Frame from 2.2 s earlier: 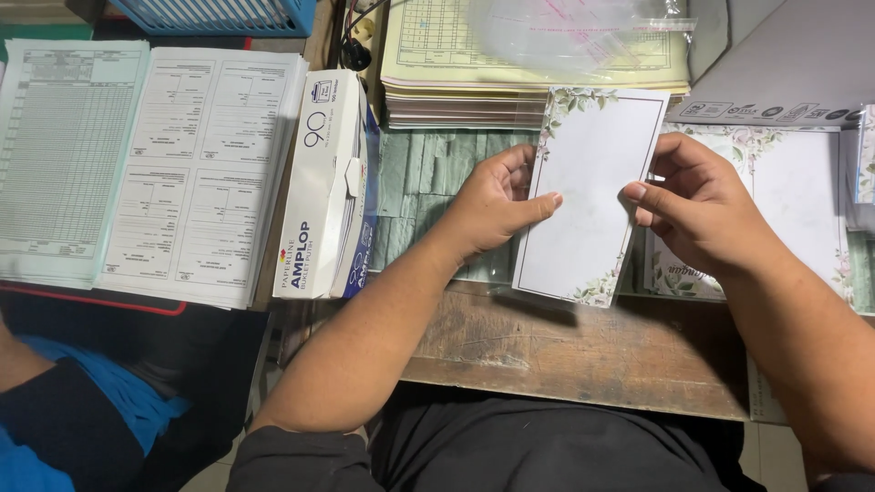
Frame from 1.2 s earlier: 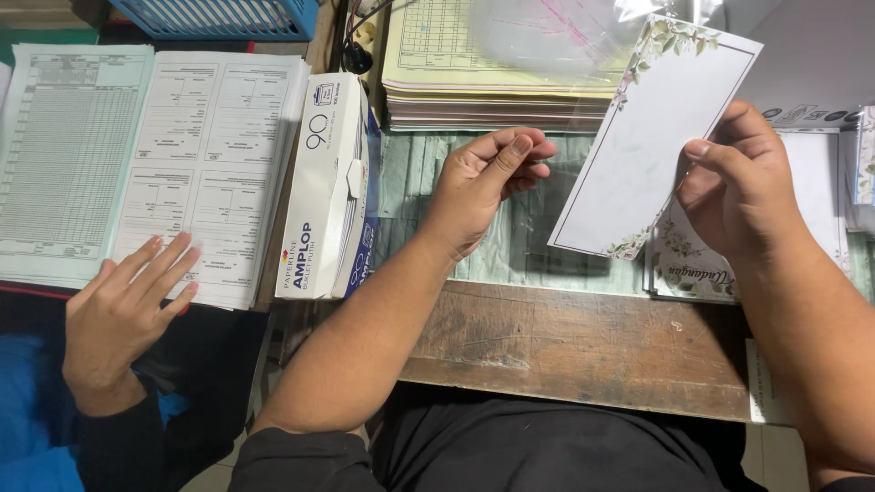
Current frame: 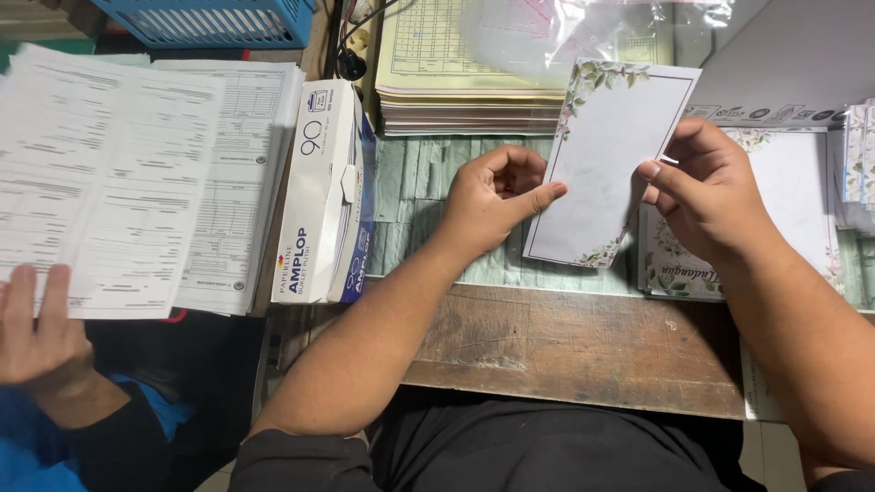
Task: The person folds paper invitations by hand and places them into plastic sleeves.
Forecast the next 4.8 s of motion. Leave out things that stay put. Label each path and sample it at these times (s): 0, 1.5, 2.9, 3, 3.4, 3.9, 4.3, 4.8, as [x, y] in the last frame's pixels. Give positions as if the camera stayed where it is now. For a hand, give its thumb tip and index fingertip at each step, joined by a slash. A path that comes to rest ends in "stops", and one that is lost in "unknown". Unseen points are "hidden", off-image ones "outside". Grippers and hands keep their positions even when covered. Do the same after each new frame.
floral invitation in clear plastic sleeve: [610, 164] [639, 139] [636, 140] [639, 137] [621, 141] [594, 178] [532, 194] [607, 224]
left hand: [557, 190]/[543, 175] [520, 151]/[527, 126] [510, 148]/[514, 108] [510, 147]/[513, 109] [476, 131]/[523, 146] [537, 171]/[539, 151] [524, 165]/[528, 154] [544, 199]/[592, 191]
right hand: [648, 168]/[661, 147] [674, 145]/[691, 125] [673, 144]/[692, 127] [673, 145]/[690, 128] [663, 155]/[680, 137] [646, 174]/[655, 142] [630, 180]/[636, 160] [600, 203]/[591, 198]

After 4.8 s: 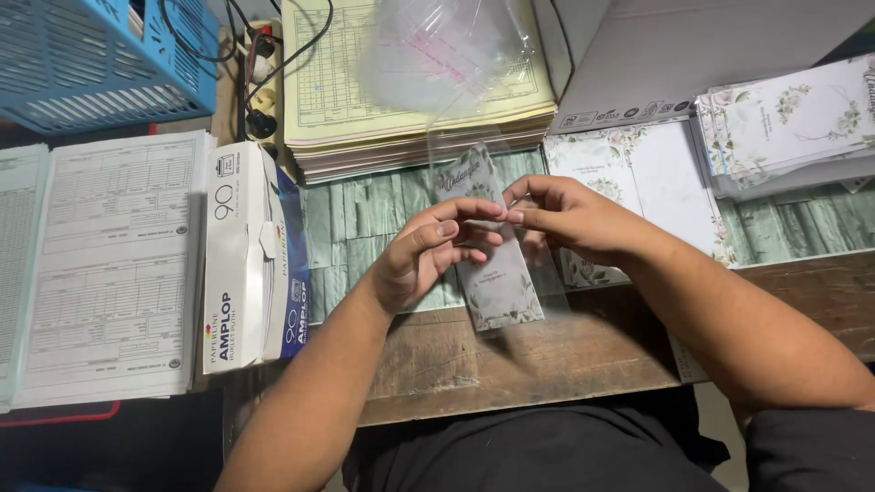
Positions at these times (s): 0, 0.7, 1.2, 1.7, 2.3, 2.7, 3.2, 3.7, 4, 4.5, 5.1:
floral invitation in clear plastic sleeve: [488, 243] [856, 62] [793, 124] [770, 131] [770, 124] [711, 130] stops
floral invitation card with blue-cornered inside: [643, 191] [643, 191] [643, 191] [643, 191] [643, 191] [643, 191] [643, 191] [643, 191] [643, 191] [643, 191] [619, 202]
left hand: [451, 224]/[498, 207] [471, 247]/[488, 238] [478, 246]/[483, 239] [477, 239]/[478, 235] [479, 239]/[480, 234] [480, 237]/[479, 235] [477, 244]/[475, 247] [476, 247]/[475, 252] [479, 250]/[476, 252] [485, 253]/[482, 252] [486, 253]/[484, 252]
right hand: [513, 215]/[505, 211] outside/[868, 98] [850, 118]/[839, 133] [811, 127]/[814, 140] [715, 137]/[740, 122] [679, 146]/[693, 127] [552, 229]/[538, 190] [510, 135]/[481, 88] [554, 250]/[552, 205] [601, 299]/[584, 270] [613, 301]/[582, 258]

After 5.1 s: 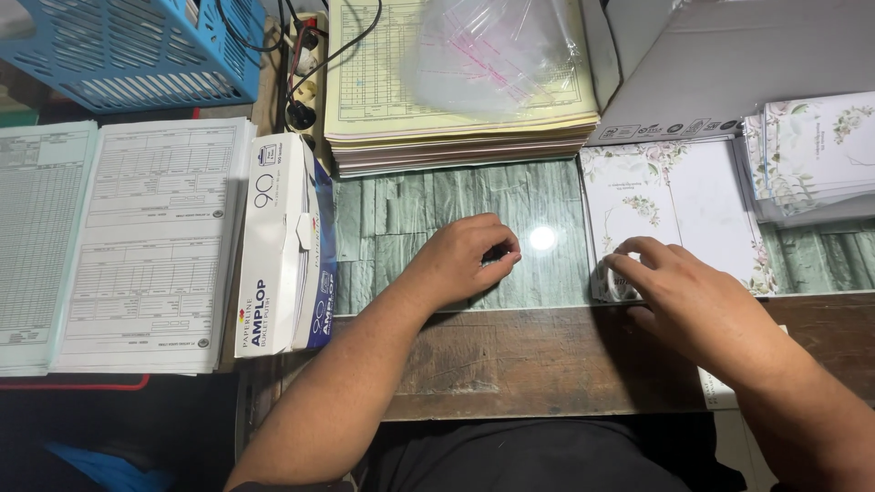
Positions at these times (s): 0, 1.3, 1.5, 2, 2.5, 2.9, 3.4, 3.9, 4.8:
floral invitation card with blue-cornered inside: [674, 219] [669, 211] [670, 211] [561, 225] [523, 191] [507, 206] [539, 246] [505, 253] [493, 254]
left hand: [516, 256]/[514, 255] [512, 256]/[511, 256] [512, 257]/[509, 257] [531, 263]/[553, 263] [441, 179]/[436, 177] [455, 187]/[454, 163] [487, 223]/[456, 159] [507, 279]/[511, 226] [485, 249]/[468, 193]
right hand: [642, 316]/[614, 269] [680, 273]/[684, 254] [667, 281]/[683, 263] [599, 299]/[576, 279] [654, 179]/[644, 118] [594, 187]/[598, 158] [582, 219]/[584, 192] [570, 251]/[548, 220] [522, 298]/[508, 223]

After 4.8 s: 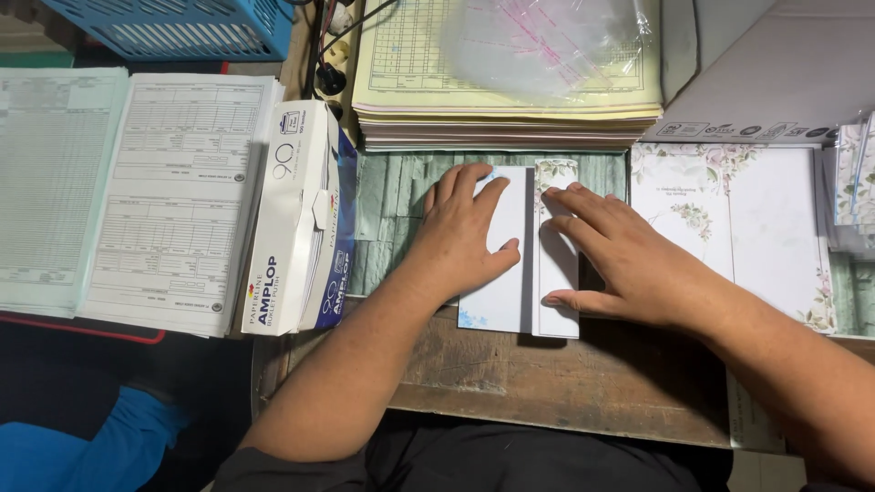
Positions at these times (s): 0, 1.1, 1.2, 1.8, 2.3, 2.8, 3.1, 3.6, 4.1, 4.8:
floral invitation card with blue-cornered inside: [522, 249] [551, 252] [551, 252] [551, 254] [552, 260] [547, 279] [543, 284] [547, 282] [543, 291] [531, 302]
left hand: [515, 244]/[504, 181] [528, 257]/[541, 195] [530, 289]/[539, 200] [534, 343]/[532, 197] [529, 349]/[544, 200] [513, 366]/[556, 228] [558, 337]/[573, 240] [562, 290]/[532, 187] [569, 300]/[547, 201] [561, 299]/[550, 207]
right hand: [548, 303]/[544, 220] [526, 303]/[523, 236] [537, 290]/[531, 233] [583, 350]/[594, 318] [678, 346]/[671, 285] [606, 285]/[618, 238] [657, 180]/[662, 185] [568, 230]/[584, 187] [571, 247]/[578, 192] [579, 245]/[594, 179]

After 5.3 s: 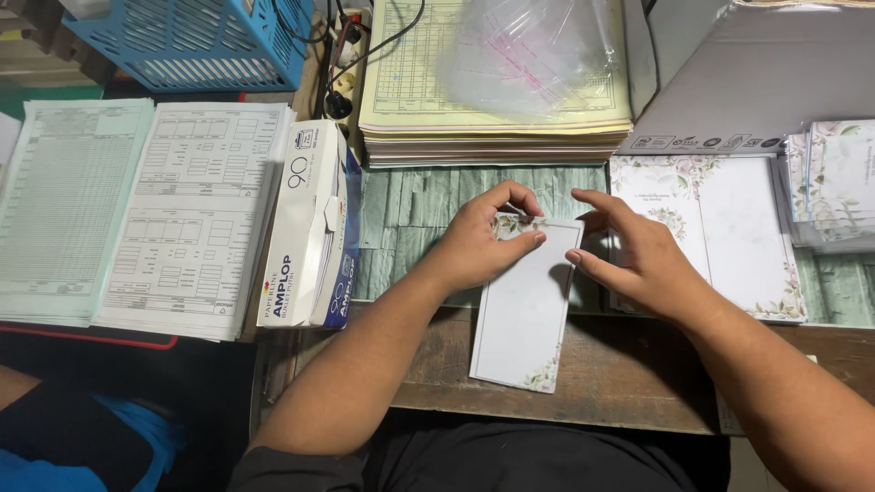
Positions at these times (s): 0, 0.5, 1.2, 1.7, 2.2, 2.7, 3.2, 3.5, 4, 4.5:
floral invitation card with blue-cornered inside: [526, 302] [580, 297] [581, 315] [579, 315] [577, 316] [594, 284] [636, 267] [615, 323] [572, 317] [603, 300]
clear plastic sleeve: hidden hidden hidden hidden hidden [580, 153] [671, 202] [571, 210] [534, 253] [546, 261]
left hand: [545, 237]/[538, 212] [559, 79]/[564, 71] [528, 47]/[519, 37] outside outside [587, 111]/[568, 77] [590, 213]/[577, 137] [487, 181]/[530, 166] [510, 208]/[516, 205] [512, 219]/[514, 194]
right hand: [572, 258]/[572, 190] [602, 237]/[585, 191] [587, 257]/[563, 212] [586, 257]/[562, 214] [586, 263]/[573, 231] [644, 263]/[644, 249] [679, 271]/[672, 254] [645, 246]/[626, 245] [564, 254]/[557, 263] [617, 240]/[637, 250]

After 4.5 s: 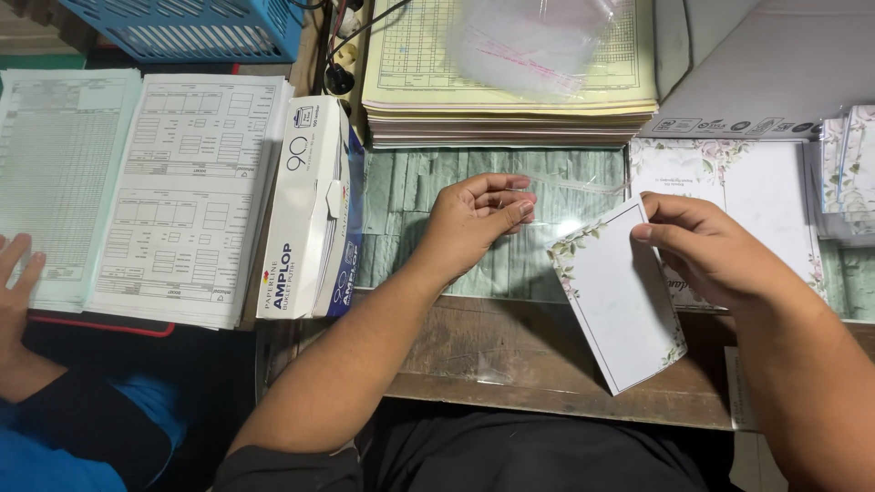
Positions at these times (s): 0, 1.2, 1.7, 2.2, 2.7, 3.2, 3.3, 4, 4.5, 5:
floral invitation card with blue-cornered inside: [618, 294] [605, 313] [594, 319] [594, 277] [592, 284] [589, 303] [591, 301] [655, 136] [629, 159] [626, 167]
clear plastic sleeve: [561, 253] [545, 243] [543, 243] [538, 233] [518, 247] [531, 250] [528, 251] [511, 288] [492, 294] [494, 294]
left hand: [526, 208]/[528, 182] [554, 227]/[531, 162] [546, 231]/[496, 143] [534, 209]/[503, 164] [526, 207]/[513, 216] [522, 207]/[517, 186] [521, 213]/[517, 185] [530, 227]/[527, 187] [529, 231]/[530, 190] [529, 226]/[530, 183]
right hand: [635, 232]/[656, 243] [642, 258]/[608, 255] [632, 271]/[610, 270] [635, 223]/[636, 232] [623, 221]/[631, 232] [604, 237]/[610, 249] [610, 237]/[618, 252] [721, 154]/[736, 138] [697, 168]/[736, 111] [694, 173]/[730, 114]

